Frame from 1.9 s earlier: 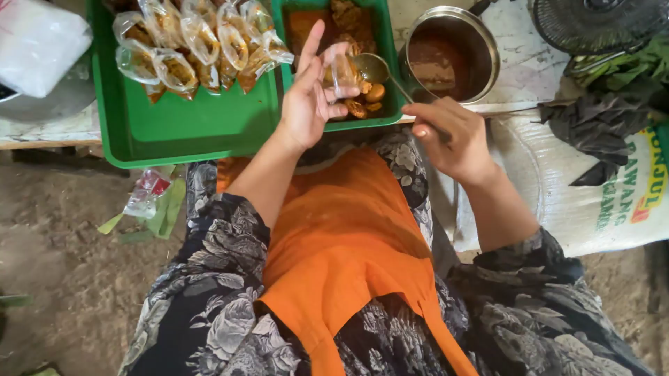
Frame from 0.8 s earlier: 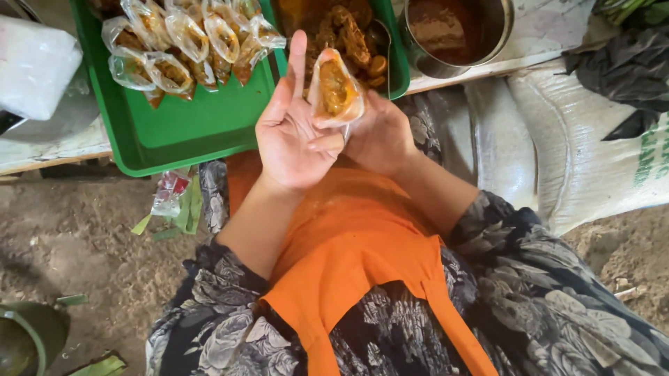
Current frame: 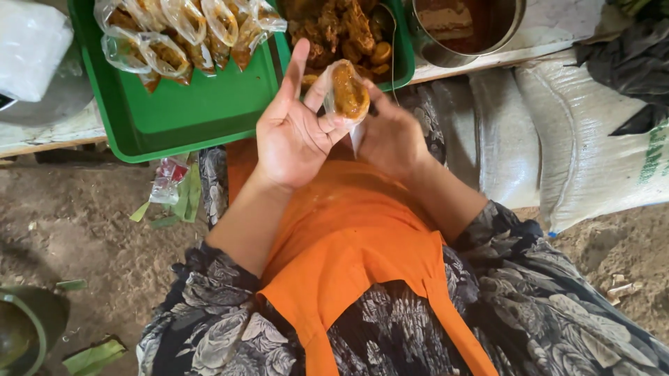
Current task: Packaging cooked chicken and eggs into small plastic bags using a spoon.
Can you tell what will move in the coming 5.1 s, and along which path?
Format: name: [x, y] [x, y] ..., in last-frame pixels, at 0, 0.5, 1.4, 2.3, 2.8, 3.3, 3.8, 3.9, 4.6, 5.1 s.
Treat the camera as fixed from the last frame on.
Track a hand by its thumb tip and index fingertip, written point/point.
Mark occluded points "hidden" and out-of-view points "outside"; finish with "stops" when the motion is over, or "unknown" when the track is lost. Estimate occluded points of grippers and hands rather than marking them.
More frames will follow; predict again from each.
metal spoon: [392, 37] [392, 37] [392, 37] [392, 37] [392, 37] [392, 37] [384, 12] [397, 1] [482, 25] outside
small plastic bag of food: [347, 94] [364, 113] [357, 123] [331, 129] [333, 129] [333, 118] [333, 107] [336, 104] [409, 61] [422, 47]
left hand: [284, 78]/[304, 42] [323, 113]/[319, 64] [345, 123]/[341, 73] [327, 134]/[321, 90] [310, 125]/[311, 102] [312, 115]/[307, 84] [296, 94]/[304, 69] [297, 90]/[307, 67] [376, 38]/[382, 23] [404, 29]/[396, 11]
right hand: [390, 84]/[361, 85] [365, 121]/[384, 64] [371, 113]/[357, 103] [354, 127]/[351, 113] [353, 137]/[358, 115] [405, 106]/[389, 78] [395, 50]/[394, 36] [394, 60]/[394, 44] [518, 43]/[506, 43] [579, 23]/[565, 24]

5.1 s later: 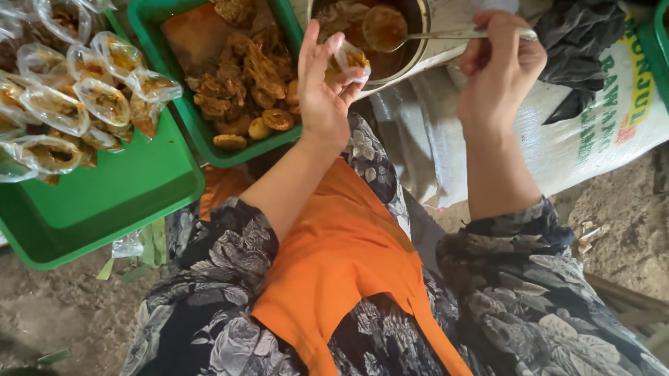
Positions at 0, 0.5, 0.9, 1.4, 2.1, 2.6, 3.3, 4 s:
metal spoon: [408, 35] [332, 84] [296, 83] [399, 22] [392, 55] [389, 54] [386, 56] [373, 67]
small plastic bag of food: [348, 63] [333, 63] [311, 51] [128, 128] [8, 128] [8, 117] outside [39, 117]
left hand: [321, 51]/[315, 25] [290, 50]/[296, 23] [261, 38]/[275, 9] [46, 127]/[81, 89] outside outside outside [14, 122]/outside
right hand: [502, 19]/[488, 21] [406, 103]/[397, 96] [416, 88]/[403, 78] [500, 15]/[486, 17] [487, 41]/[475, 42] [485, 44]/[470, 44] [477, 47]/[465, 50] [437, 48]/[432, 40]

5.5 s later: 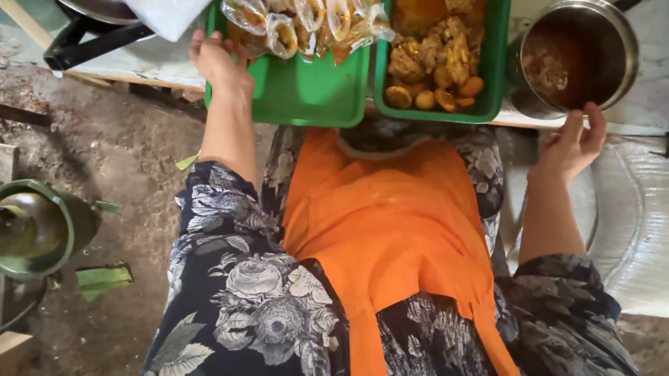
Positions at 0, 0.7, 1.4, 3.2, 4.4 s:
small plastic bag of food: [244, 21] [251, 17] [241, 8] [262, 36] [262, 36]
left hand: [214, 40]/[200, 29] [236, 9]/[234, 12] outside unknown
right hand: [572, 113]/[585, 105] [409, 206]/[390, 172] [427, 206]/[390, 184] [414, 180]/[393, 153] [388, 175]/[368, 154]

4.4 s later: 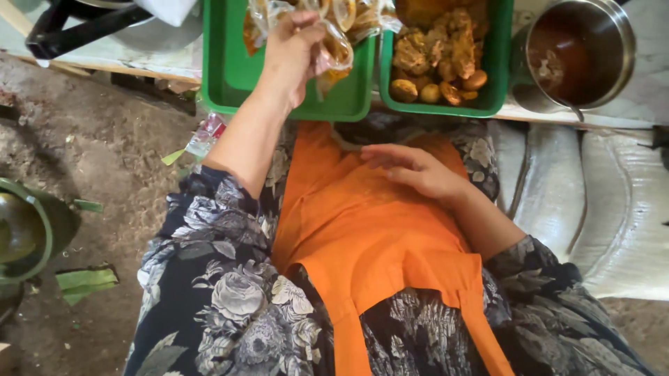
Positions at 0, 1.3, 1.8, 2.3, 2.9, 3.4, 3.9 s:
larger plastic bag of chicken: [331, 57] [360, 56] stops
empty clear plastic bag: hidden hidden hidden hidden [368, 107] [357, 110] [350, 137]
right hand: [387, 175]/[367, 152] [390, 196]/[364, 179] [388, 199]/[364, 177] [391, 169]/[369, 152] [421, 124]/[392, 119] [391, 129]/[396, 134] [386, 140]/[384, 150]

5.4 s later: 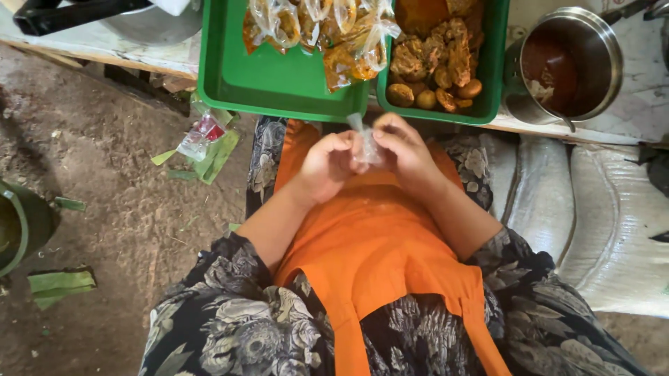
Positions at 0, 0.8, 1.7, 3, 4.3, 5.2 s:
metal spoon: [562, 118] [562, 118] hidden [465, 84] [463, 24] hidden
empty clear plastic bag: [364, 142] [351, 139] [353, 170] [354, 172] [347, 173] [348, 171]
left hand: [348, 141]/[353, 150] [356, 148]/[344, 124] [354, 171]/[363, 162] [354, 167]/[363, 162] [346, 168]/[356, 161] [348, 165]/[357, 160]
right hand: [380, 134]/[377, 129] [390, 153]/[407, 113] [568, 62]/[566, 75] [511, 102]/[500, 102] [504, 40]/[497, 39] [449, 42]/[445, 36]

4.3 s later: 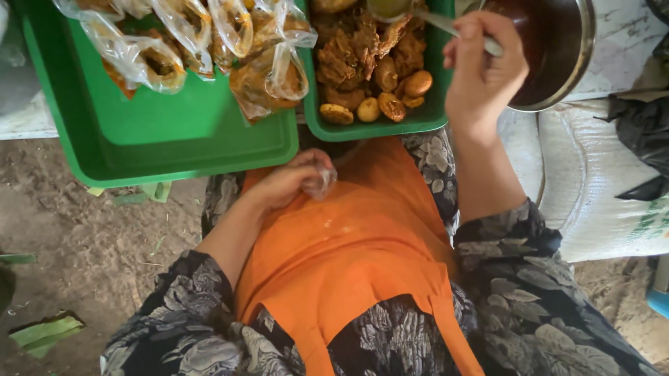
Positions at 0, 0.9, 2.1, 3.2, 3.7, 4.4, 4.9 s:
metal spoon: [416, 14] hidden hidden [444, 45] [400, 76] [427, 37] [451, 50]
right hand: [468, 23]/[460, 20] [403, 31]/[397, 27] [472, 48]/[470, 48] [441, 83]/[437, 76] [418, 133]/[416, 128] [435, 74]/[425, 66] [444, 85]/[444, 86]

